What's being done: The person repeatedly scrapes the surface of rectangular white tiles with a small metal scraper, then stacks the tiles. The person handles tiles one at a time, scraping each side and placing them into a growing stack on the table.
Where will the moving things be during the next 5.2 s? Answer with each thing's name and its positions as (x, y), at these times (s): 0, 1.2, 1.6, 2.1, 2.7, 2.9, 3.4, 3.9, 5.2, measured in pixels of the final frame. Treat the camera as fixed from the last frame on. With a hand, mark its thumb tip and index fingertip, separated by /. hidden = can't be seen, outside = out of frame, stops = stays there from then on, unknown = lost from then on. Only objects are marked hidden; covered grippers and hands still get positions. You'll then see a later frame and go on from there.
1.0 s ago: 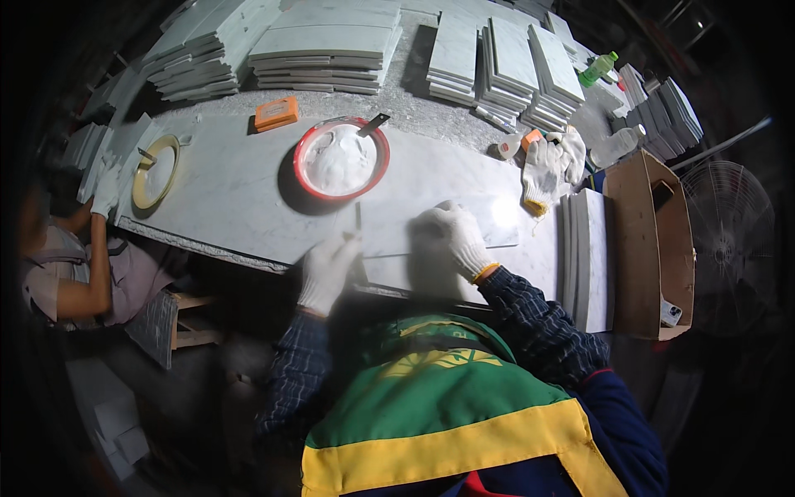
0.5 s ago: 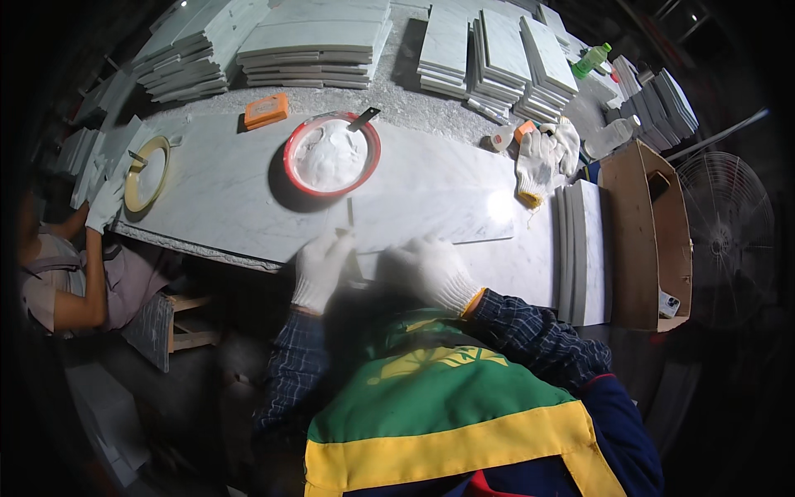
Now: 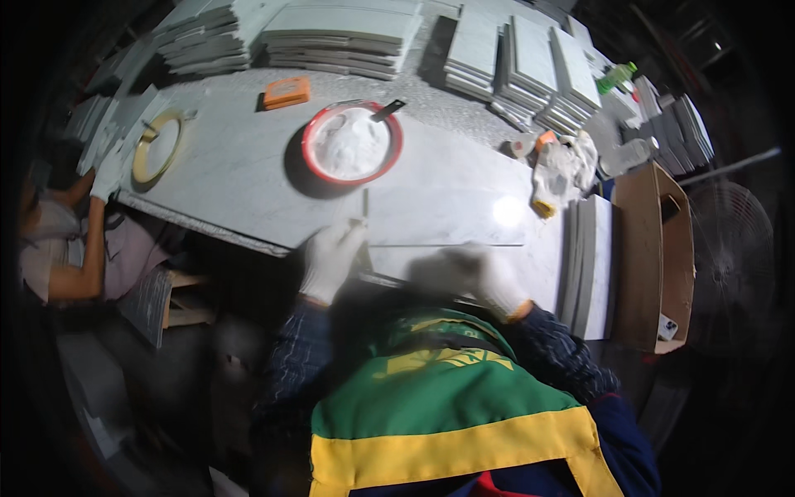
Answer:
loose white work glove with yellow cuff: (551, 178) (566, 196) (530, 223) (400, 212) (424, 206) (420, 204) (404, 213) (559, 222) (561, 224)
small metal scraper: (358, 224) (353, 223) (354, 228) (374, 225) (374, 225) (373, 225) (372, 223) (365, 226) (375, 214)
left hand: (362, 230)/(360, 239) (356, 229)/(350, 246) (356, 233)/(354, 246) (376, 236)/(375, 237) (375, 231)/(374, 233) (374, 232)/(370, 237) (372, 230)/(370, 240) (365, 235)/(368, 236) (383, 225)/(380, 228)
right hand: (458, 265)/(451, 248) (569, 209)/(569, 201) (534, 232)/(526, 221) (401, 230)/(383, 215) (399, 237)/(392, 207) (412, 227)/(399, 204) (395, 245)/(390, 225) (569, 237)/(587, 216) (443, 256)/(437, 221)

